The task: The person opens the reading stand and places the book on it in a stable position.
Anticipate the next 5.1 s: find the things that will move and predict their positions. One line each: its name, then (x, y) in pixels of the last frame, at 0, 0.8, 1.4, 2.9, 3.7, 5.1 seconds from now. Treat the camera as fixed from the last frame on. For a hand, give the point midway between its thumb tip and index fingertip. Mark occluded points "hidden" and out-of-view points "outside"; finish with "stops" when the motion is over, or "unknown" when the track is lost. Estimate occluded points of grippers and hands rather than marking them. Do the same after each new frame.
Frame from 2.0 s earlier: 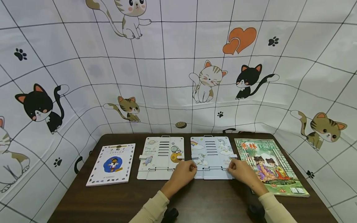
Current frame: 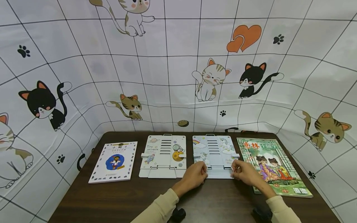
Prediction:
light blue unicorn reading stand: (215, 156) (216, 156) (215, 156) (216, 148) (210, 153) (205, 151)
left hand: (204, 173) (194, 149) (190, 149) (194, 138) (195, 129) (208, 150)
right hand: (229, 173) (232, 146) (231, 147) (237, 144) (218, 161) (205, 166)

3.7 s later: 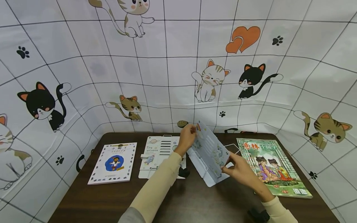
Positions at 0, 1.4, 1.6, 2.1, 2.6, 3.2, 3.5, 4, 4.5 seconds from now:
light blue unicorn reading stand: (209, 154) (204, 152) (204, 152) (205, 150) (205, 150) (211, 147) stops
left hand: (195, 130) (207, 151) (207, 152) (207, 153) (206, 154) (200, 146) (195, 139) (193, 132) (193, 131)
right hand: (217, 162) (205, 167) (205, 165) (206, 120) (202, 118) (222, 118) (230, 121) (237, 127) (215, 170)

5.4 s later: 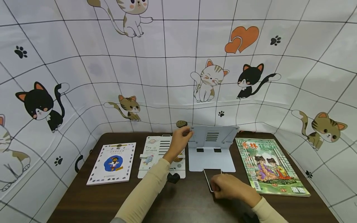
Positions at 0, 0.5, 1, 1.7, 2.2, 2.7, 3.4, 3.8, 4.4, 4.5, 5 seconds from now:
left hand: (191, 131) (192, 132) (192, 133) (192, 135) (192, 139) (192, 140) (191, 139) (194, 143) (213, 157) (216, 158) (220, 160)
right hand: (214, 191) (215, 177) (214, 156) (215, 157) (215, 156) (216, 155) (239, 136) (239, 133) (228, 121) (225, 120) (218, 119)

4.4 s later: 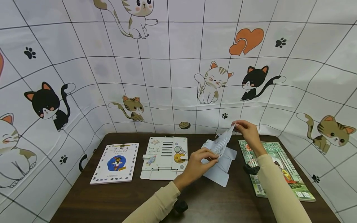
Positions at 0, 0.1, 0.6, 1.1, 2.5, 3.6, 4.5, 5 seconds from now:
light blue unicorn reading stand: (220, 151) (219, 150) (217, 150) (215, 153) (215, 156) (215, 145) stops
left hand: (216, 159) (219, 160) (223, 162) (211, 142) (209, 132) (195, 134) (191, 132) (226, 155)
right hand: (231, 123) (228, 122) (221, 121) (228, 141) (223, 165) (237, 135) (240, 132) (271, 153)

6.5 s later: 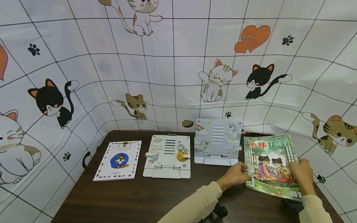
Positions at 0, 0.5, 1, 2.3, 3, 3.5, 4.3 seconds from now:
green illustrated magazine: (272, 166) (274, 159) (273, 153) (233, 123) (226, 119) (223, 124) (219, 130)
left hand: (247, 173) (245, 165) (244, 159) (207, 129) (200, 126) (198, 129) (196, 137)

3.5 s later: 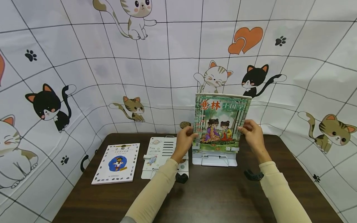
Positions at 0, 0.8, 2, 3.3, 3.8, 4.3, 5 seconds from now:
green illustrated magazine: (220, 125) (216, 130) stops
left hand: (195, 130) (193, 138) (188, 138) (151, 170) (151, 174) (150, 174) (149, 171)
right hand: (237, 124) (235, 129) (236, 129) (177, 174) (176, 175) (177, 175) (180, 171)

